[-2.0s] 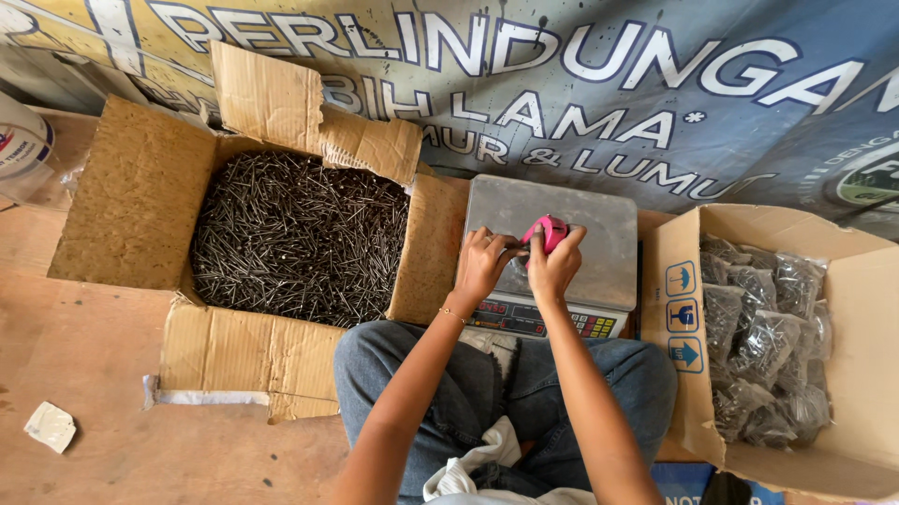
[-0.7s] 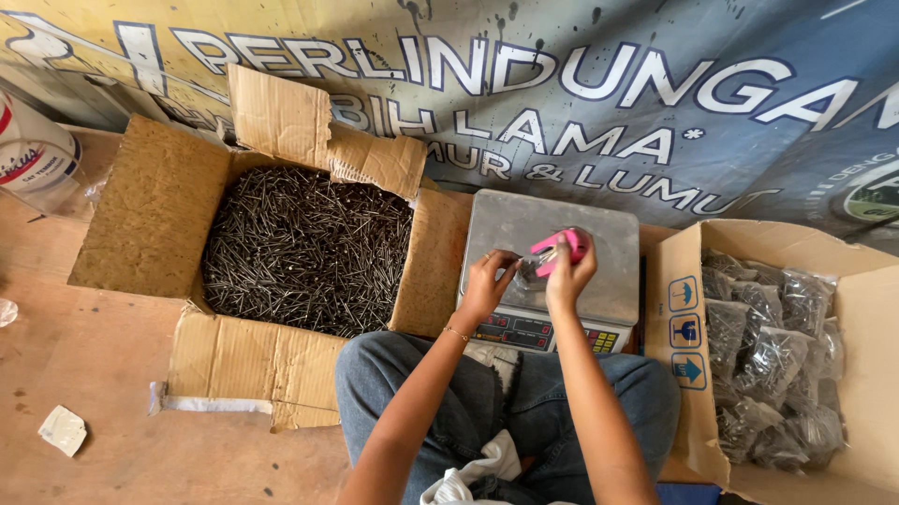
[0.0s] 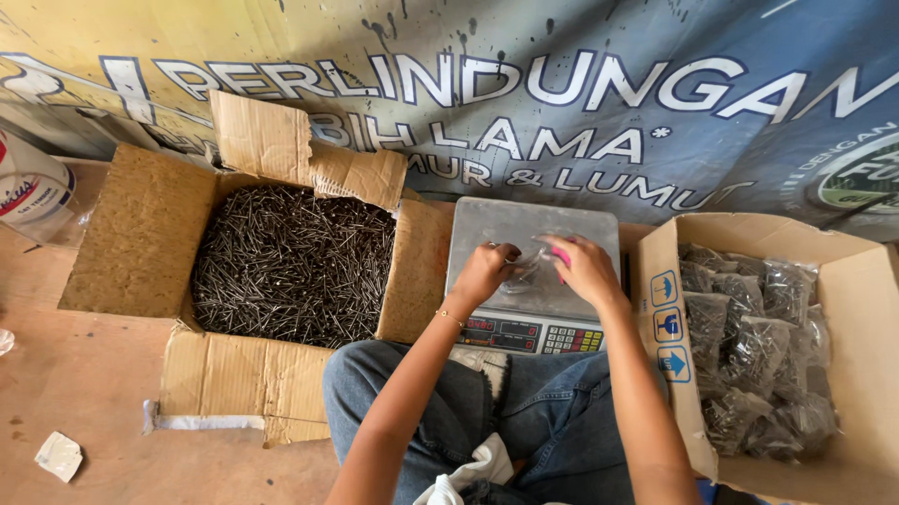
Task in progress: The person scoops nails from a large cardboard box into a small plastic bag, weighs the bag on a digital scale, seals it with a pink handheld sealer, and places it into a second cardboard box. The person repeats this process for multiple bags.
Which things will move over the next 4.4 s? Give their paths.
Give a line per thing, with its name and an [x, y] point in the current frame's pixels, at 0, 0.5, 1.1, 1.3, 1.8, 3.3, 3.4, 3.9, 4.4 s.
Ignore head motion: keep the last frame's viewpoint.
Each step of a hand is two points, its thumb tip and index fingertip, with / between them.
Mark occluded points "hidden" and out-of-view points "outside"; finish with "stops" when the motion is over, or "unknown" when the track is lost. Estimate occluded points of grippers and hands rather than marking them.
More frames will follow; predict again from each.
pink handheld stapler: [560, 255] [567, 251] [582, 254] [574, 246] [550, 249] [548, 241] [548, 245] [559, 244] [509, 355]
left hand: [516, 267]/[516, 254] [517, 267]/[516, 258] [527, 265]/[524, 259] [525, 266]/[525, 260] [528, 266]/[524, 261] [537, 277]/[527, 251] [529, 283]/[526, 247] [521, 276]/[514, 254] [516, 269]/[510, 253]
right hand: [550, 258]/[541, 238] [549, 266]/[543, 259] [565, 259]/[586, 239] [563, 255]/[585, 233] [545, 255]/[552, 231] [538, 230]/[551, 230] [531, 235]/[552, 231] [549, 232]/[567, 227] [498, 357]/[485, 323]

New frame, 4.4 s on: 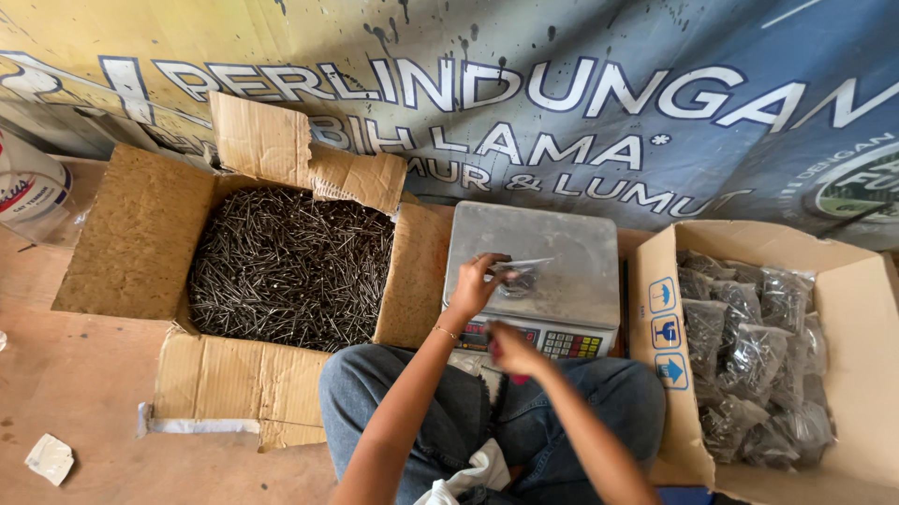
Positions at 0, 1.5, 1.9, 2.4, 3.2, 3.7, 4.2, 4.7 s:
pink handheld stapler: [508, 361] [486, 395] stops
small plastic bag packed with nails: [518, 276] [529, 305] [535, 306] [647, 350] [749, 315] [733, 302] [742, 321] [742, 321]
left hand: [516, 274]/[510, 259] [533, 299]/[528, 303] [563, 330]/[546, 315] [652, 371]/[642, 353] [751, 327]/[729, 320] [720, 339]/[733, 314] [636, 347]/[636, 331] [470, 369]/[463, 367]
right hand: [498, 363]/[485, 328] [549, 309]/[551, 299] [553, 317]/[565, 303] [656, 376]/[675, 353] [764, 342]/[799, 329] [717, 351]/[751, 325] [641, 331]/[649, 319] [468, 371]/[468, 367]

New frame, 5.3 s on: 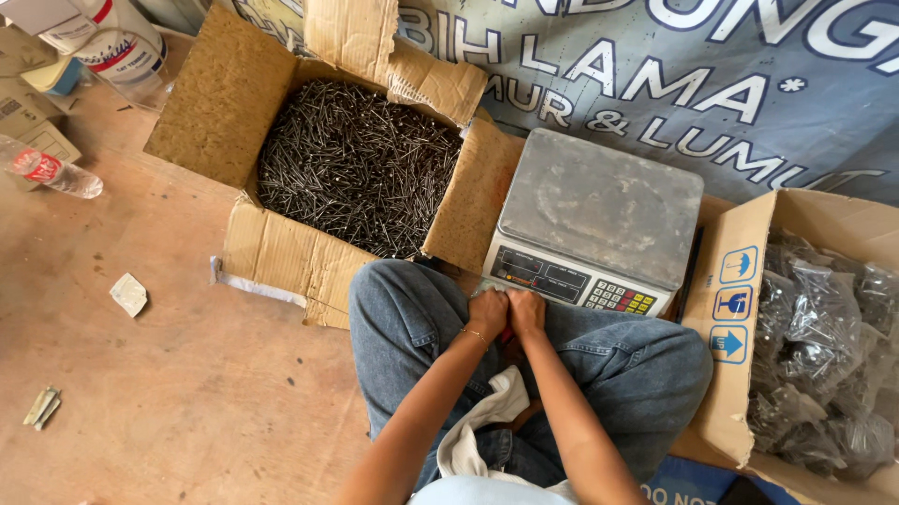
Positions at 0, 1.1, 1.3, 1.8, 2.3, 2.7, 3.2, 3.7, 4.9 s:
small clear plastic bag: [490, 288] [581, 237] [559, 233] [607, 248] [580, 246] [571, 261] [569, 274] [566, 264] [585, 269]
left hand: [500, 299]/[497, 299] [567, 246]/[565, 251] [554, 226]/[543, 235] [610, 286]/[585, 263] [551, 228]/[558, 244] [549, 236]/[553, 259] [545, 256]/[545, 236] [548, 287]/[551, 245] [549, 280]/[547, 287]
right hand: [511, 297]/[507, 300] [574, 265]/[612, 251] [561, 276]/[573, 267] [593, 250]/[587, 267] [606, 252]/[599, 251] [573, 272]/[586, 251] [603, 269]/[598, 269] [558, 299]/[598, 257] [611, 271]/[638, 284]

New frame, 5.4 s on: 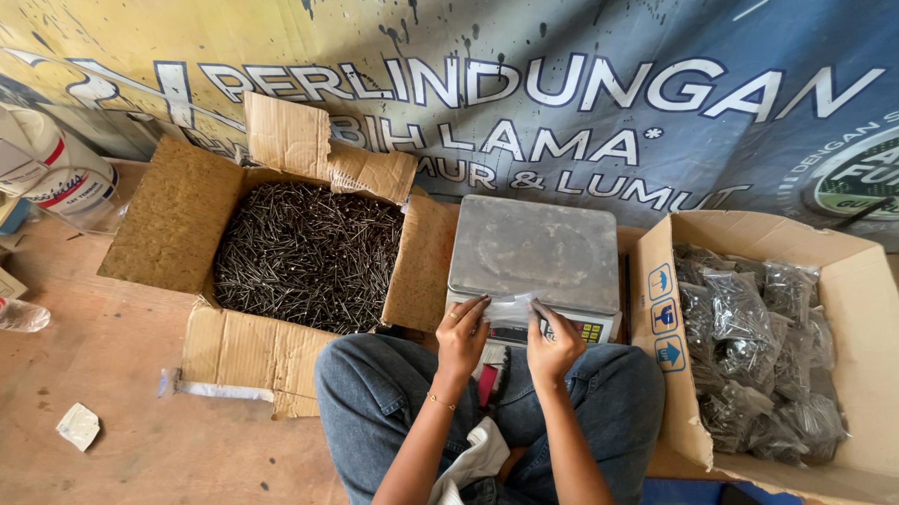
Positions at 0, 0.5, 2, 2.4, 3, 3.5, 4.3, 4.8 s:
small clear plastic bag: [508, 311] [510, 316] [322, 276] [320, 274] [320, 291] [313, 287] [332, 292] [326, 293]
left hand: [482, 313]/[489, 301] [480, 324]/[496, 329] [311, 273]/[306, 256] [308, 283]/[305, 269] [312, 297]/[310, 279] [308, 297]/[305, 277] [322, 298]/[323, 281] [319, 299]/[320, 280]
right hand: [531, 304]/[530, 303] [526, 314]/[529, 318] [346, 287]/[332, 266] [375, 308]/[369, 289] [388, 332]/[356, 307] [395, 328]/[376, 320] [359, 291]/[353, 281] [323, 288]/[320, 283]

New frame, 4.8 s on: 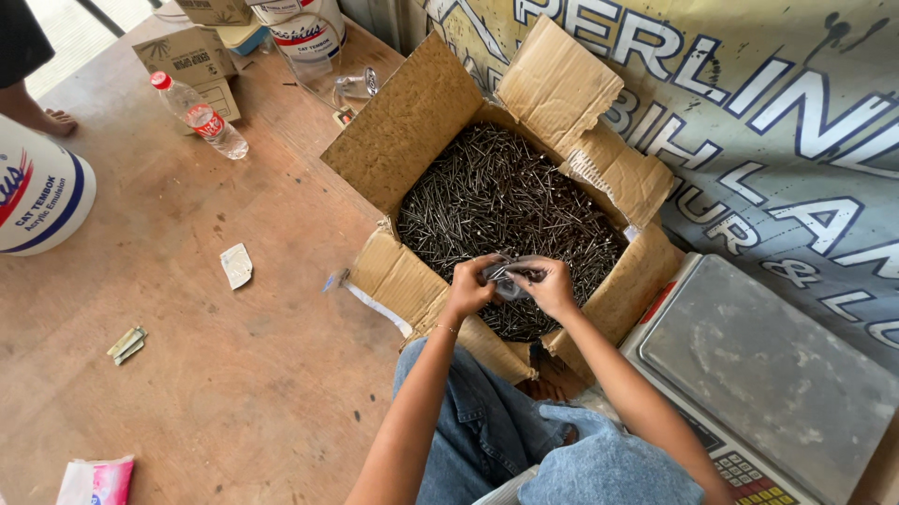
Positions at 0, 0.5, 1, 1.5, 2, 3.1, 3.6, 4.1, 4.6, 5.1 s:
small clear plastic bag: [506, 281] [507, 279] [507, 275] [509, 276] [490, 268] [499, 278] [503, 283] [508, 282] [505, 279] [500, 276]
left hand: [492, 280]/[504, 261] [491, 278]/[503, 258] [488, 279]/[502, 257] [495, 288]/[506, 260] [474, 273]/[479, 248] [488, 280]/[502, 260] [487, 282]/[501, 259] stops
right hand: [508, 276]/[508, 269] [514, 276]/[506, 263] [509, 263]/[509, 251] [539, 312]/[538, 285] [522, 325]/[506, 297] [545, 282]/[544, 265] [509, 281]/[504, 264] [516, 275]/[514, 264] [516, 264]/[513, 249] [510, 290]/[506, 273]

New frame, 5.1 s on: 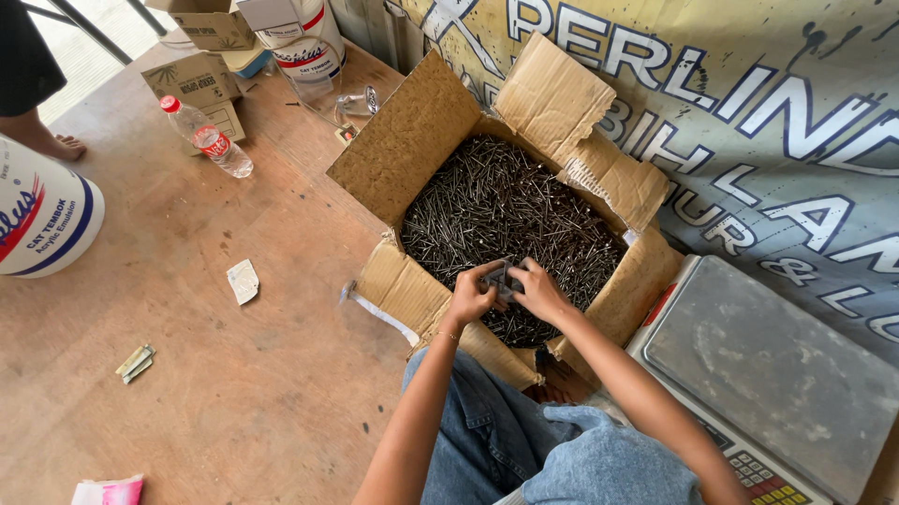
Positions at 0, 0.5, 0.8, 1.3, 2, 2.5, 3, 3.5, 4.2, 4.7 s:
right hand: [513, 295]/[509, 279] [512, 288]/[515, 262] [505, 287]/[506, 277] [527, 281]/[524, 274] [508, 281]/[505, 275] [525, 281]/[524, 276] [525, 278]/[517, 267] [519, 281]/[517, 279] [524, 271]/[527, 265] [507, 282]/[526, 277]

